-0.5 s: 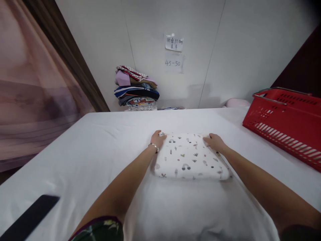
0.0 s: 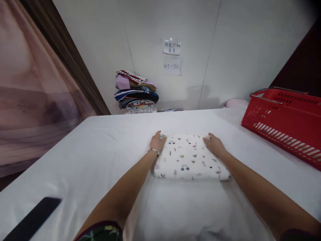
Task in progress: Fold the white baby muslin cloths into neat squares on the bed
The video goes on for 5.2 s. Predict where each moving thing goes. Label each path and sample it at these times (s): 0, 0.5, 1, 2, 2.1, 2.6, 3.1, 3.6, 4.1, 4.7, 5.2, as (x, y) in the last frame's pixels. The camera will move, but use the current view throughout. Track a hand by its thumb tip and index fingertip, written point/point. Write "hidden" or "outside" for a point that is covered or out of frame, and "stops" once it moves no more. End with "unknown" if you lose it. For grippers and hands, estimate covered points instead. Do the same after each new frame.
white patterned muslin cloth: (189, 157) (188, 159) (148, 156) (150, 154) (150, 154) (151, 154) (152, 155) (151, 158) (150, 160) (151, 163) (153, 166)
left hand: (166, 137)/(161, 131) (167, 145)/(161, 144) (137, 132)/(131, 129) (171, 182)/(171, 168) (168, 182)/(169, 173) (164, 182)/(167, 174) (159, 186)/(164, 179) (163, 189)/(164, 183) (153, 195)/(156, 192) (152, 203)/(155, 199) (150, 178)/(145, 180)
right hand: (205, 138)/(208, 134) (203, 143)/(207, 139) (179, 146)/(186, 140) (181, 138)/(180, 139) (179, 137)/(178, 140) (175, 139)/(174, 141) (173, 141)/(171, 138) (172, 145)/(173, 140) (172, 149)/(170, 142) (175, 156)/(171, 144) (175, 156)/(171, 146)

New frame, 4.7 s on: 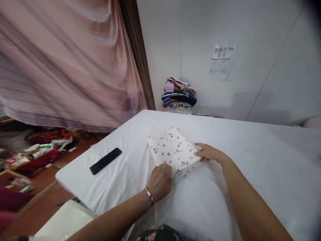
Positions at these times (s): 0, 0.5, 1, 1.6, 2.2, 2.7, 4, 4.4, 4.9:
white patterned muslin cloth: (174, 151) (175, 154) (176, 157) (173, 158) stops
left hand: (166, 179)/(169, 177) (170, 160)/(166, 161) (171, 131)/(171, 126) (172, 131)/(173, 126) (172, 127)/(173, 123) (174, 129)/(175, 126) (173, 130)/(176, 126) (172, 131)/(177, 128) (171, 131)/(175, 128)
right hand: (195, 154)/(195, 144) (196, 154)/(195, 145) (190, 149)/(191, 148) (192, 150)/(187, 148) (193, 151)/(187, 142) (194, 150)/(194, 150) (194, 151)/(194, 150) (192, 152)/(193, 153) (193, 153)/(190, 151)

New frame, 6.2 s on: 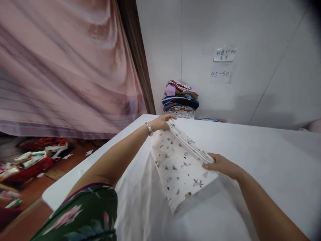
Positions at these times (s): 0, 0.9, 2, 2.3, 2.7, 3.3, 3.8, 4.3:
white patterned muslin cloth: (181, 163) (196, 158) stops
left hand: (168, 128)/(177, 119) (166, 168)/(175, 165) (216, 181)/(216, 175) (216, 178)/(215, 176) (215, 176)/(215, 174) (213, 176)/(215, 175) (215, 179)/(215, 179) (228, 179)/(227, 177)
right hand: (205, 165)/(199, 159) (227, 183)/(216, 174) (238, 180)/(237, 185) (235, 175)/(236, 185) (239, 173)/(232, 179) (233, 180)/(230, 183) (232, 178)/(231, 186) (232, 179)/(230, 183)

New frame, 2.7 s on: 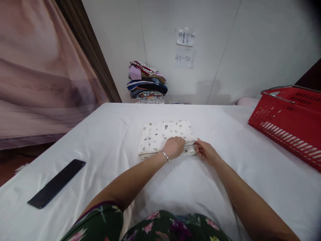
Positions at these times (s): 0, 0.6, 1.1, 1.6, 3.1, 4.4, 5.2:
left hand: (182, 147)/(183, 145) (181, 147)/(182, 147) (183, 149)/(183, 149) (191, 145)/(190, 145) (190, 145)/(190, 148) (166, 147)/(167, 147) (141, 154)/(144, 152)
right hand: (197, 139)/(194, 145) (194, 145)/(192, 148) (193, 144)/(193, 150) (193, 145)/(192, 148) (196, 144)/(193, 148) (195, 147)/(196, 154) (194, 147)/(197, 152)

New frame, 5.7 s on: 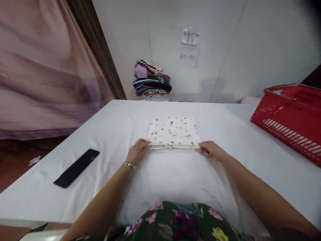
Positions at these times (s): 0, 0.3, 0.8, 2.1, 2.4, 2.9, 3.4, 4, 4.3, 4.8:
white patterned muslin cloth: (173, 133) (172, 134) (173, 133) (176, 145) (177, 145) (176, 144) (175, 145) stops
left hand: (149, 145)/(151, 143) (149, 140)/(147, 139) (154, 138)/(149, 135) (165, 137)/(161, 130) (165, 132)/(161, 127) (164, 131)/(160, 126) (163, 149)/(163, 140) (157, 160)/(159, 156) (157, 158)/(159, 156) (168, 160)/(169, 156)
right hand: (197, 143)/(200, 147) (196, 142)/(199, 146) (194, 141)/(198, 143) (185, 138)/(189, 129) (182, 133)/(187, 125) (182, 132)/(185, 126) (186, 147)/(186, 139) (193, 160)/(189, 154) (194, 158)/(190, 155) (194, 157)/(190, 155)

